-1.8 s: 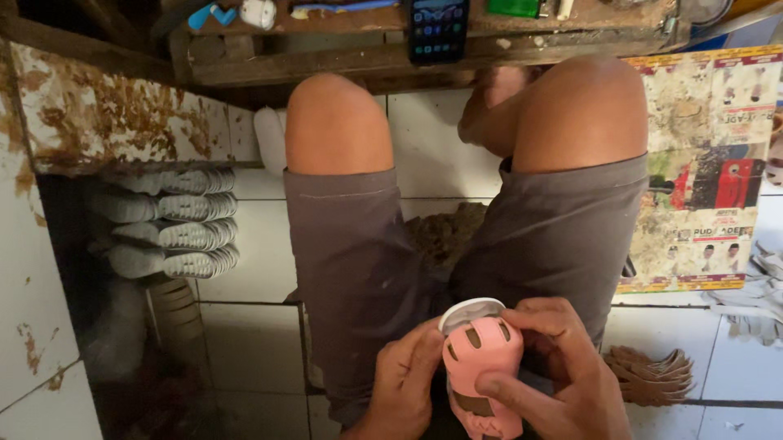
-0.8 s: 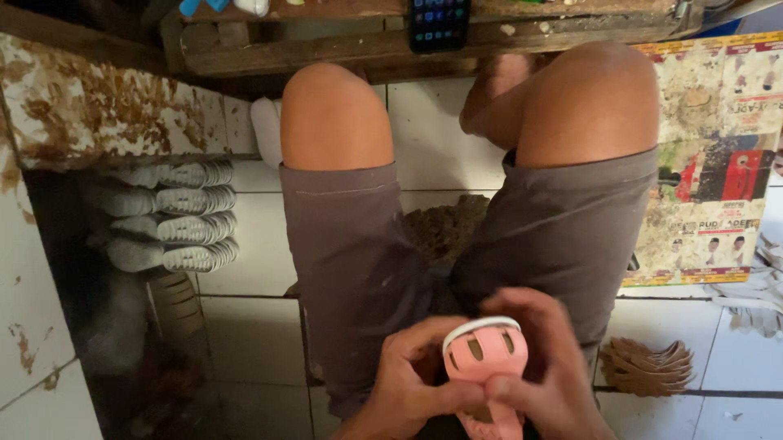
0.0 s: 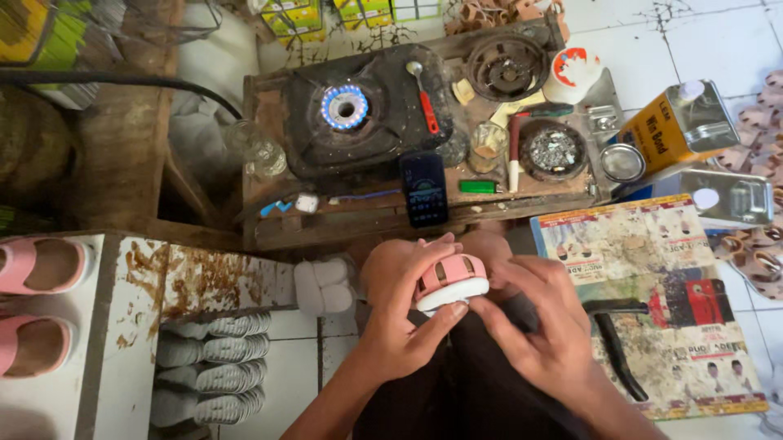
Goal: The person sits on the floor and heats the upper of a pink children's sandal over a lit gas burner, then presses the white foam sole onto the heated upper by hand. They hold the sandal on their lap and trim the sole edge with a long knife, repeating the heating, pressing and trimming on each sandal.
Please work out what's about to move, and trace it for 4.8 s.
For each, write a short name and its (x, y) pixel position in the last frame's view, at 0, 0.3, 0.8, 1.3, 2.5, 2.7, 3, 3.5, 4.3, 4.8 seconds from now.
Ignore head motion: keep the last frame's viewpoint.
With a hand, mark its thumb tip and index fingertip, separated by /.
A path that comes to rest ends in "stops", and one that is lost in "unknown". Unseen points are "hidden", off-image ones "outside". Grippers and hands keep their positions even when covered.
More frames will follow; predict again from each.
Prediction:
pink children's sandal with white sole: (449, 281) (452, 278) (455, 308) (454, 399) (479, 407) (509, 397) (499, 401) (463, 376) (456, 358) (455, 360)
black metal cobbler's tool: (608, 328) (608, 328) (608, 328) (608, 328) (608, 328) (608, 328) (601, 327) (552, 314) (609, 400) (601, 400)
left hand: (457, 302)/(445, 249) (472, 298)/(452, 248) (468, 333)/(456, 288) (419, 368)/(435, 323) (499, 429)/(471, 357) outside/(517, 423) outside/(482, 366) (446, 357)/(467, 322) (437, 344)/(464, 311) (428, 323)/(456, 304)
right hand: (479, 304)/(500, 266) (482, 298)/(480, 274) (507, 334)/(474, 321) outside/(482, 374) (518, 432)/(516, 375) (578, 322)/(597, 279) (595, 335)/(597, 306) (530, 350)/(504, 335) outside/(535, 409) (567, 436)/(533, 420)

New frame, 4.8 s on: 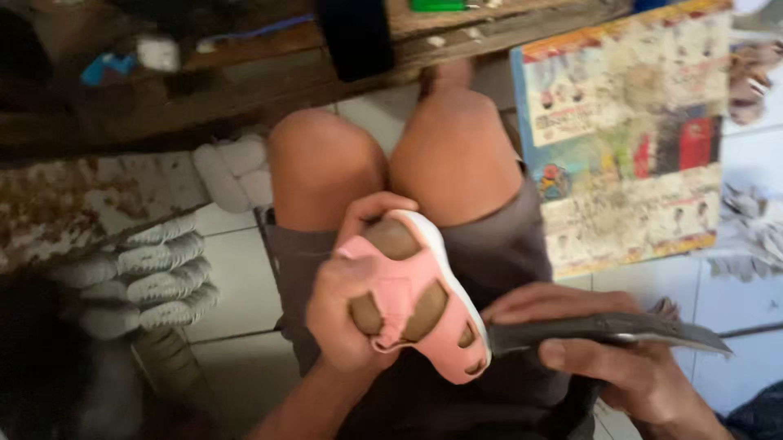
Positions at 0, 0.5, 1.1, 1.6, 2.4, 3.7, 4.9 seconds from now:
pink children's sandal with white sole: (414, 297) (425, 289) (449, 318) (477, 339) (442, 317) (429, 298) (441, 297)
black metal cobbler's tool: (606, 332) (635, 354) (605, 261) (624, 227) (622, 325) (605, 343) (596, 315)
left hand: (371, 257)/(412, 210) (330, 274)/(373, 224) (477, 367)/(457, 298) (496, 355)/(469, 297) (442, 303)/(450, 265) (437, 278)/(429, 245) (452, 277)/(448, 249)
right hand: (547, 353)/(506, 327) (584, 353)/(545, 293) (573, 298)/(511, 285) (555, 309)/(511, 301) (547, 348)/(516, 311) (523, 352)/(504, 310) (527, 318)/(507, 279)

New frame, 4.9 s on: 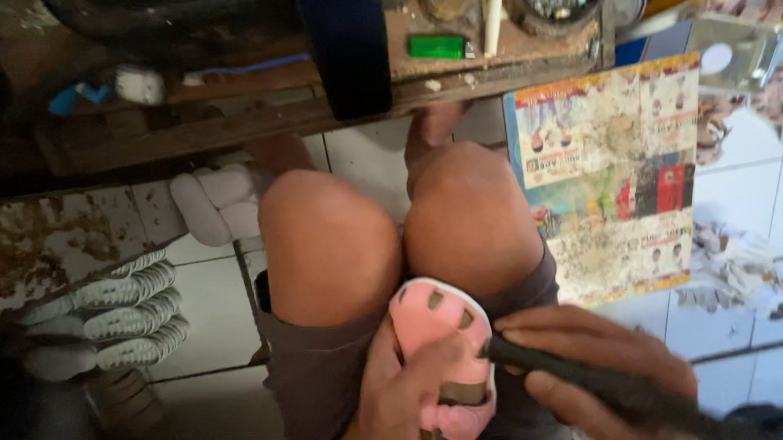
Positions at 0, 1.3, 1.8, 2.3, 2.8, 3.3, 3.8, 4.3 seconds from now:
pink children's sandal with white sole: (445, 357) (447, 347) (463, 366) (465, 369) (383, 266) (376, 247) (376, 267) (381, 303)
black metal cobbler's tool: (612, 389) (635, 339) (640, 339) (649, 308) (592, 359) (601, 366) (595, 361) (607, 363)
left hand: (457, 337)/(450, 302) (481, 379)/(466, 320) (489, 401)/(465, 324) (502, 406)/(471, 325) (371, 247)/(342, 203) (383, 232)/(312, 194) (401, 273)/(357, 227) (413, 291)/(345, 231)
right hand: (534, 380)/(511, 336) (554, 375)/(515, 335) (566, 375)/(524, 347) (597, 359)/(546, 324) (562, 356)/(515, 299) (525, 344)/(494, 288) (542, 358)/(500, 305) (539, 373)/(492, 335)

